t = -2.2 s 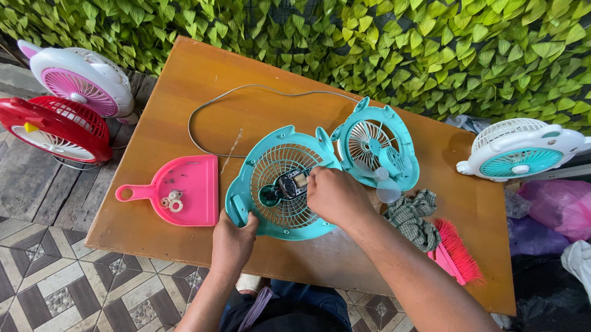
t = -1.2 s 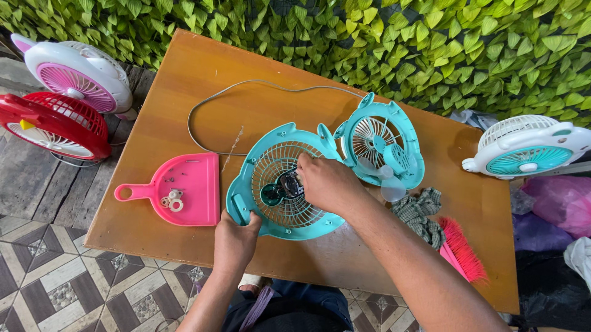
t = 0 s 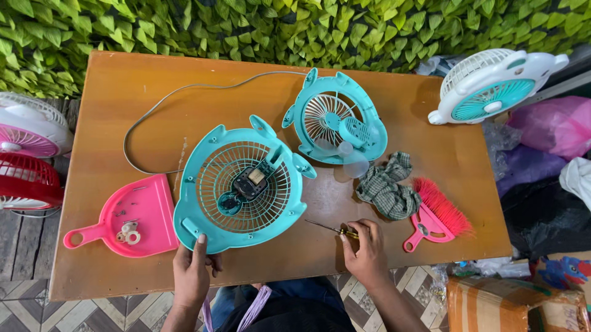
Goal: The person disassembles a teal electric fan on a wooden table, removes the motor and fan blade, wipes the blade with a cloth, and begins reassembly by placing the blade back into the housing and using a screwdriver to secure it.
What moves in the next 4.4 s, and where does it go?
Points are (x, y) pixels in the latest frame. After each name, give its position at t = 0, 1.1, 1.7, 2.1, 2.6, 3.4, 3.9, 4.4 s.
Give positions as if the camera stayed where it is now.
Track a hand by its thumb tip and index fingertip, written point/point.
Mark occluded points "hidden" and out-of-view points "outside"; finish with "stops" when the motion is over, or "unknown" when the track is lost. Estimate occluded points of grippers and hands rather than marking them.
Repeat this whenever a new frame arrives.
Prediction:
teal rear fan housing with motor: (240, 187) (231, 151) stops
yellow and black screwdriver: (335, 230) (340, 217) stops
translucent plastic fan blade: (345, 150) (345, 150) (347, 158) (356, 179) (323, 209) (334, 160) (332, 155) (332, 155)
small teal slotted motor cover: (352, 130) (352, 130) (352, 130) (352, 130) (352, 130) (385, 137) (303, 242) (264, 252)
left hand: (202, 235)/(210, 240) (220, 189)/(232, 188) (244, 251)/(255, 253) (254, 257)/(265, 260) (294, 225)/(296, 225) (317, 177)/(320, 178) (301, 236)/(299, 229) (247, 237)/(253, 238)
right hand: (343, 237)/(350, 224) (346, 228)/(352, 218) (365, 175)/(371, 172) (377, 191)/(374, 191) (342, 220)/(343, 213) (377, 156)/(398, 136) (341, 245)/(353, 217) (403, 207)/(411, 188)

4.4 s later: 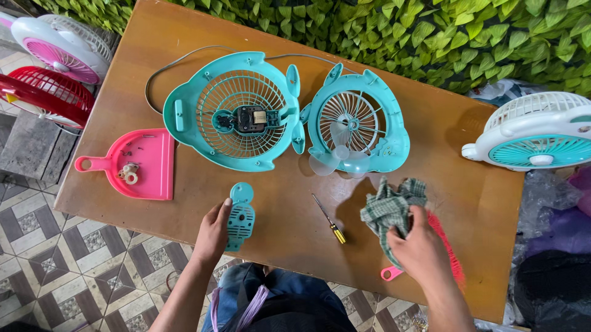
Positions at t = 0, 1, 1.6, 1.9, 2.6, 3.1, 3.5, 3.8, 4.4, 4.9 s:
small teal slotted motor cover: (239, 220) (226, 225) (236, 209) (241, 202) (238, 196) (238, 182) (237, 185) (237, 188) (236, 193) (241, 212)
green checkered cloth: (392, 210) (229, 191) (225, 204) (236, 192) (237, 193) (246, 158) (229, 179) (225, 172) (231, 166) (247, 194)
left hand: (228, 201)/(237, 204) (230, 224)/(216, 196) (237, 223)/(220, 195) (239, 223)/(221, 190) (238, 216)/(228, 180) (242, 202)/(222, 170) (237, 198)/(226, 175) (236, 196)/(226, 177) (240, 196)/(223, 176) (229, 231)/(217, 190)
right hand: (394, 227)/(412, 211) (233, 220)/(235, 198) (242, 220)/(231, 202) (254, 210)/(248, 196) (256, 155)/(250, 158) (264, 124)/(256, 128) (236, 195)/(235, 181) (247, 191)/(238, 177) (253, 190)/(246, 176) (273, 216)/(274, 206)

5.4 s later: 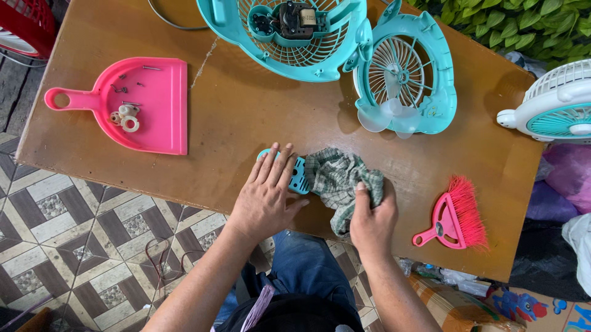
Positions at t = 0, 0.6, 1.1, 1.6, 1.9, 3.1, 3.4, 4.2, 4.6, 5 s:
small teal slotted motor cover: (290, 173) (282, 170) (291, 162) (283, 167) (260, 183) (256, 173) (260, 174) (261, 172) (260, 168) (278, 161)
green checkered cloth: (342, 181) (318, 176) (323, 186) (305, 207) (302, 190) (306, 190) (300, 171) (303, 171) (313, 167) (346, 194)
left hand: (304, 201)/(293, 156) (283, 190)/(276, 153) (282, 199)/(270, 159) (266, 191)/(255, 156) (256, 175)/(243, 160) (264, 192)/(237, 151) (266, 193)/(239, 152) (267, 192)/(238, 152) (265, 189)/(234, 151) (263, 157)/(245, 176)
right hand: (360, 185)/(365, 177) (316, 202)/(314, 170) (306, 195)/(311, 176) (288, 187)/(286, 181) (302, 177)/(300, 175) (288, 216)/(293, 183) (281, 200)/(291, 164) (287, 202)/(297, 165) (290, 195)/(296, 163) (324, 208)/(331, 185)

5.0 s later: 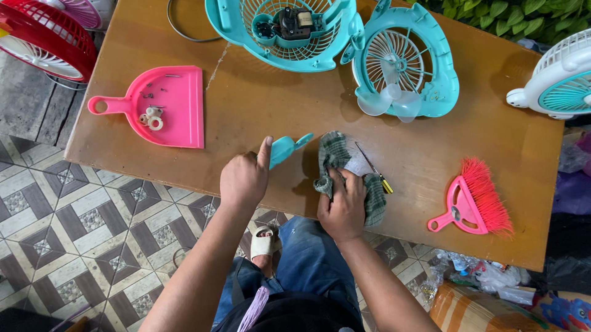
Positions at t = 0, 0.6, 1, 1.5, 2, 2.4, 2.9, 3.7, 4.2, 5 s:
small teal slotted motor cover: (283, 149) (284, 159) stops
green checkered cloth: (345, 175) (340, 172) (314, 164) (315, 158) (307, 158) (307, 156) (308, 152) (311, 153) (337, 170) (326, 144)
left hand: (268, 145)/(255, 165) (289, 194)/(257, 141) (287, 184)/(267, 146) (285, 182)/(269, 148) (271, 177)/(268, 145) (270, 179)/(266, 147) (276, 178)/(268, 147) (279, 179)/(267, 148) (285, 177)/(263, 145) (286, 176)/(262, 145)
right hand: (326, 190)/(331, 168) (319, 190)/(325, 167) (302, 183)/(298, 160) (294, 165)/(292, 148) (284, 170)/(284, 165) (287, 167)/(285, 161) (291, 163)/(288, 149) (287, 167)/(285, 156) (338, 162)/(339, 160) (305, 156)/(304, 137)

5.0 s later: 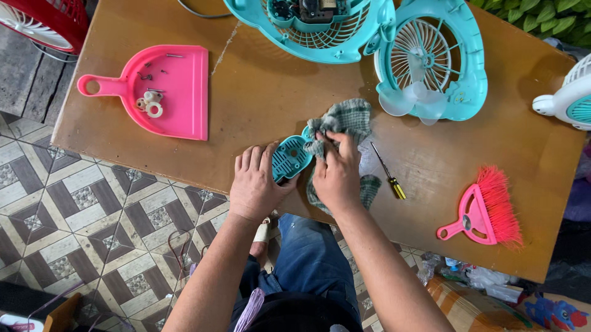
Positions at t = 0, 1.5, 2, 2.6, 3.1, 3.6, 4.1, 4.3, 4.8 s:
small teal slotted motor cover: (292, 157) (283, 157) (283, 154) (289, 169) (293, 181) (286, 145) (291, 159) (285, 162) (286, 157)
green checkered cloth: (343, 143) (331, 157) (324, 169) (304, 185) (318, 191) (318, 203) (325, 194) (315, 188) (318, 191)
left hand: (297, 175)/(273, 141) (284, 182)/(268, 141) (278, 180)/(265, 138) (280, 180)/(302, 176) (267, 176)/(301, 183) (290, 160)/(279, 188) (287, 175)/(283, 130) (289, 181)/(276, 135) (287, 175)/(269, 132)
right hand: (319, 155)/(319, 135) (307, 176)/(328, 135) (297, 195)/(313, 153) (300, 203)/(299, 179) (325, 164)/(325, 147) (339, 195)/(345, 181) (337, 197)/(341, 165) (331, 177)/(331, 148) (335, 196)/(334, 162)

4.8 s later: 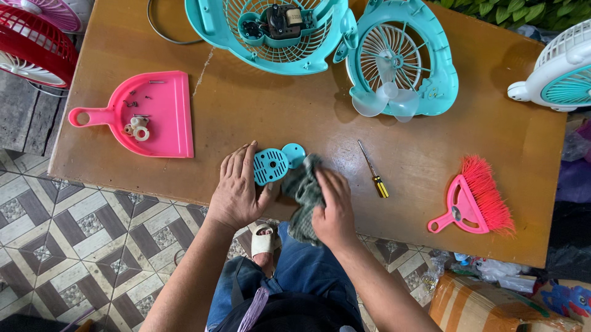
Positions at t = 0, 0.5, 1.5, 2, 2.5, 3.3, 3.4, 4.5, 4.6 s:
green checkered cloth: (306, 196) (262, 213) (287, 195) (272, 197) (284, 209) (285, 194) (316, 198) (437, 157) (437, 157)
left hand: (273, 182)/(252, 143) (265, 179)/(243, 142) (261, 182)/(254, 142) (262, 187)/(249, 152) (260, 190)/(241, 150) (261, 193)/(245, 154) (266, 188)/(246, 153) (274, 192)/(246, 157) (275, 189)/(245, 158)
right hand: (323, 200)/(318, 166) (269, 221)/(275, 185) (302, 186)/(299, 158) (280, 202)/(293, 167) (298, 200)/(300, 168) (306, 183)/(291, 152) (350, 173)/(351, 140) (359, 185)/(369, 162) (361, 181)/(369, 159)

